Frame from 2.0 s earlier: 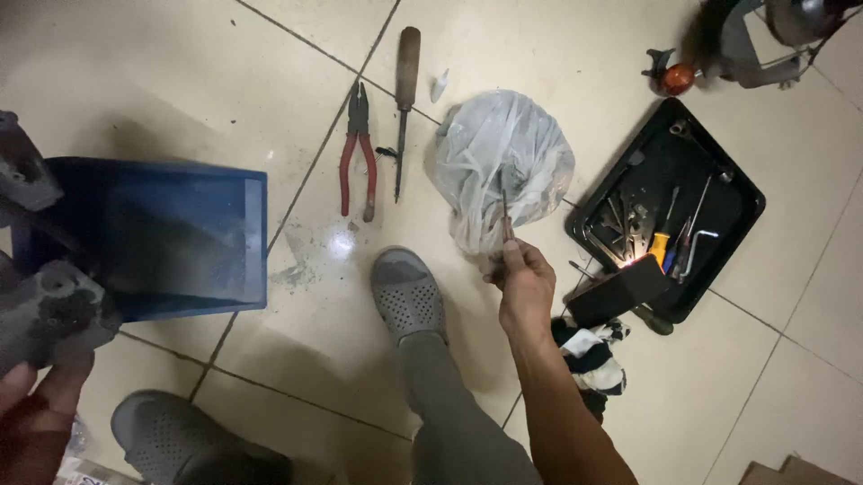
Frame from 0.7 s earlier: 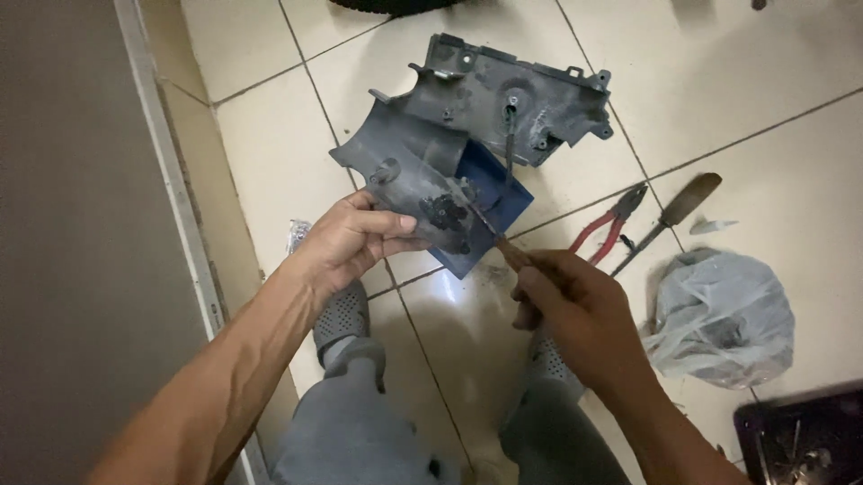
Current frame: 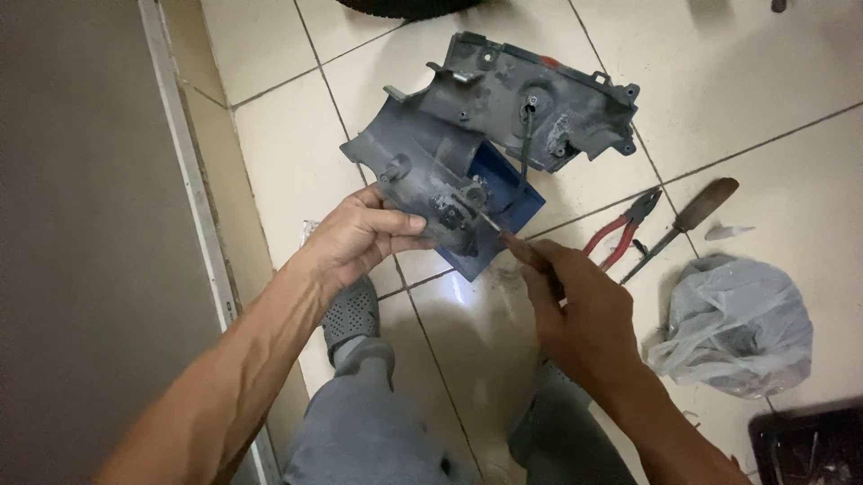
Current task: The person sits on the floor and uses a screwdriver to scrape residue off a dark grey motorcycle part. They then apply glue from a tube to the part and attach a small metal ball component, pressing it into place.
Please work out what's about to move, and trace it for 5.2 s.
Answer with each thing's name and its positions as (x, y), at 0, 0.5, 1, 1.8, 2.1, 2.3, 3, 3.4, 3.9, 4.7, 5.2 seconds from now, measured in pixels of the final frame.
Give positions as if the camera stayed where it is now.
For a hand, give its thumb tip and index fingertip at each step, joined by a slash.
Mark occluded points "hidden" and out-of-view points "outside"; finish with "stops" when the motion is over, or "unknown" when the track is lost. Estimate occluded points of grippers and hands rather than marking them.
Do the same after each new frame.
dark grey plastic motorcycle cover with orange indicator: (469, 131) (465, 124) (466, 129) (469, 136) (475, 143) (476, 142) (446, 119) (443, 115) (408, 129) (424, 159) (436, 142)
small screwdriver with reddish-brown handle: (510, 241) (517, 245) (514, 237) (516, 234) (518, 228) (517, 224) (493, 241) (492, 243) (723, 356) (740, 382) (770, 398)
left hand: (423, 228)/(424, 199) (427, 224)/(425, 195) (427, 228)/(425, 197) (427, 235)/(425, 202) (432, 239)/(426, 207) (433, 238)/(427, 207) (440, 228)/(423, 197) (436, 228)/(418, 193) (405, 224)/(397, 182) (409, 224)/(413, 197) (424, 227)/(425, 199)
right hand: (525, 263)/(528, 242) (543, 272)/(544, 249) (536, 254)/(534, 231) (541, 251)/(537, 227) (541, 242)/(532, 220) (543, 239)/(539, 219) (512, 261)/(516, 252) (516, 262)/(514, 253) (731, 371)/(719, 363) (743, 396)/(732, 392) (775, 423)/(766, 416)

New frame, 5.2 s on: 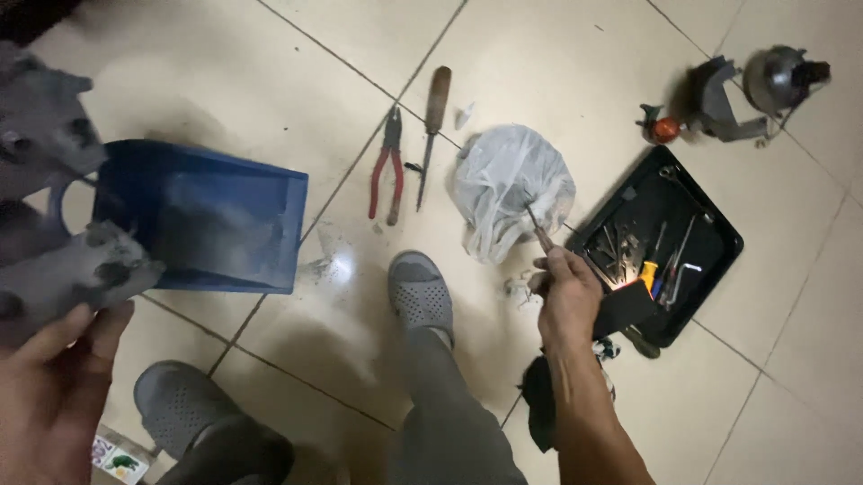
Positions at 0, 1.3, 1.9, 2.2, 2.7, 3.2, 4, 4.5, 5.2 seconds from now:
dark grey plastic motorcycle cover with orange indicator: (38, 209) outside outside outside (4, 211) (7, 212) (10, 213) (22, 209) (17, 222)
small screwdriver with reddish-brown handle: (542, 236) (142, 295) (130, 288) (141, 277) (137, 277) (144, 275) (155, 254) (153, 260) (141, 301)
left hand: (111, 308)/(89, 276) (44, 336)/(46, 299) (47, 334)/(43, 301) (54, 334)/(51, 300) (60, 334)/(56, 299) (63, 330)/(57, 297) (73, 328)/(63, 300) (74, 330)/(72, 295) (100, 320)/(96, 291)
right hand: (553, 252)/(547, 250) (171, 286)/(178, 296) (167, 288)/(155, 263) (173, 272)/(173, 258) (166, 269)/(154, 257) (176, 254)/(171, 249) (190, 235)/(183, 229) (173, 251)/(171, 235) (181, 309)/(159, 285)

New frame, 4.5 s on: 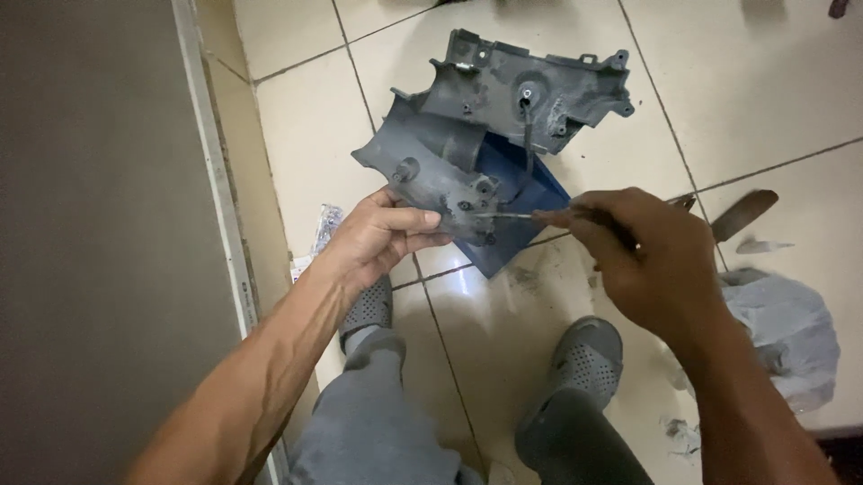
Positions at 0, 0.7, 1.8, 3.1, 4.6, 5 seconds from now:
dark grey plastic motorcycle cover with orange indicator: (471, 127) (453, 130) (449, 131) (476, 136) (508, 156) (521, 191)
small screwdriver with reddish-brown handle: (539, 217) (509, 237) (551, 285) (524, 208) (607, 138) (623, 156)
left hand: (436, 220)/(436, 194) (444, 223)/(443, 199) (437, 211)/(419, 177) (463, 207)/(449, 177) (453, 183)/(457, 171) (471, 188)/(478, 164)
right hand: (565, 222)/(562, 208) (528, 261)/(529, 236) (564, 293)/(569, 293) (537, 224)/(537, 216) (609, 162)/(597, 163) (619, 181)/(608, 174)

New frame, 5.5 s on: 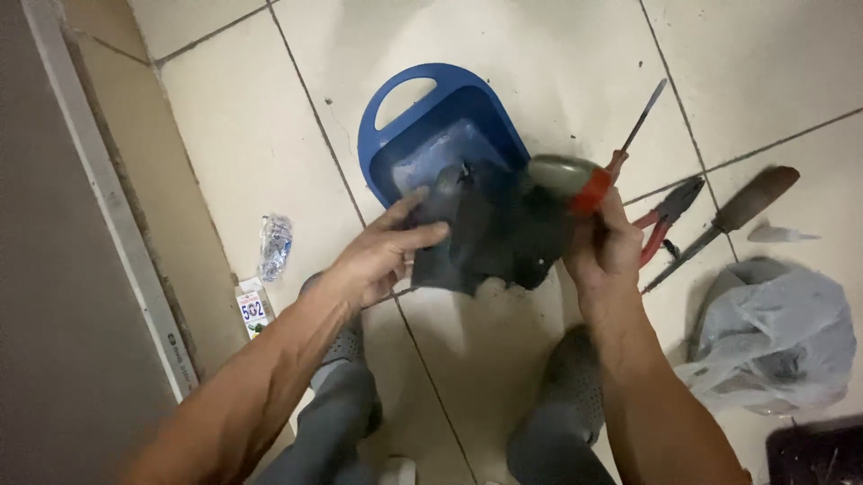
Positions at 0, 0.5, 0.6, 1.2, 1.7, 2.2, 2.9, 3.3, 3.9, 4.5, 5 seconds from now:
dark grey plastic motorcycle cover with orange indicator: (496, 229) (490, 226) (486, 221) (481, 212) (469, 232) (476, 258) (433, 337) (413, 306) hidden hidden hidden
small screwdriver with reddish-brown handle: (620, 158) (609, 151) (597, 157) (492, 197) (469, 211) (624, 280) (653, 357) (646, 354) outside stops
left hand: (446, 228)/(422, 198) (456, 253)/(441, 219) (450, 252)/(436, 213) (471, 241)/(448, 204) (462, 249)/(442, 212) (434, 294)/(441, 253) (376, 414)/(402, 310) (323, 375)/(327, 379) unknown
right hand: (613, 177)/(605, 174) (587, 175)/(592, 168) (583, 188)/(591, 177) (500, 228)/(511, 217) (481, 230)/(495, 226) (633, 328)/(648, 314) (650, 376)/(642, 379) (644, 369)/(631, 388) unknown

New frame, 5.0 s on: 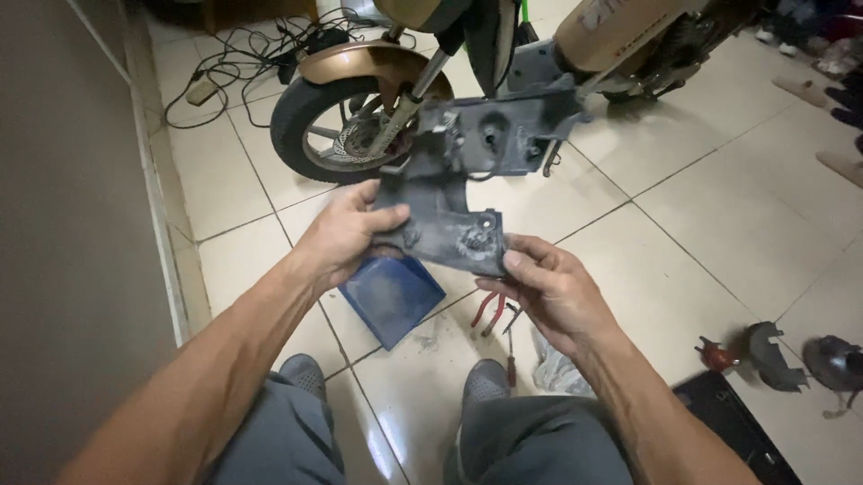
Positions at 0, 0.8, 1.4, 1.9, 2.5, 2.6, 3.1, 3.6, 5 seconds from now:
dark grey plastic motorcycle cover with orange indicator: (456, 182) (460, 196) (442, 212) (443, 227) (457, 221) (463, 219) (486, 217) stops
left hand: (409, 211)/(403, 192) (419, 236)/(418, 215) (431, 241)/(428, 220) (418, 220)/(417, 224) (431, 221)/(430, 230) (433, 221)/(431, 232) (458, 226)/(458, 249) (459, 226)/(458, 254) (457, 231)/(463, 244)
right hand: (509, 256)/(496, 239) (509, 252)/(518, 226) (509, 253)/(511, 228) (520, 246)/(514, 236) (535, 237)/(524, 230) (526, 252)/(524, 234) (537, 247)/(541, 233) (546, 240)/(552, 230) (543, 242)/(548, 227)

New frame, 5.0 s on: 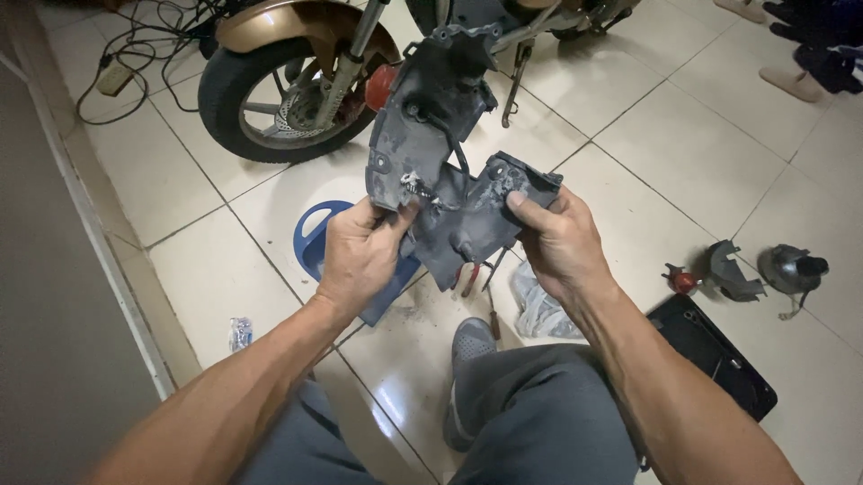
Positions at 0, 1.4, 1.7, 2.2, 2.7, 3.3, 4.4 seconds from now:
dark grey plastic motorcycle cover with orange indicator: (445, 175) (404, 166) (401, 167) (405, 170) (411, 184) (430, 219) (433, 221)
left hand: (413, 197)/(422, 210) (371, 186)/(377, 210) (368, 186)/(377, 206) (380, 183)/(389, 200) (382, 198)/(389, 213) (384, 227)/(383, 251) (395, 228)/(395, 243)
right hand: (505, 195)/(508, 179) (494, 216)/(506, 194) (492, 211)/(499, 190) (504, 212)/(516, 184) (478, 139)/(494, 125) (453, 154)/(450, 162) (482, 188)/(466, 169)

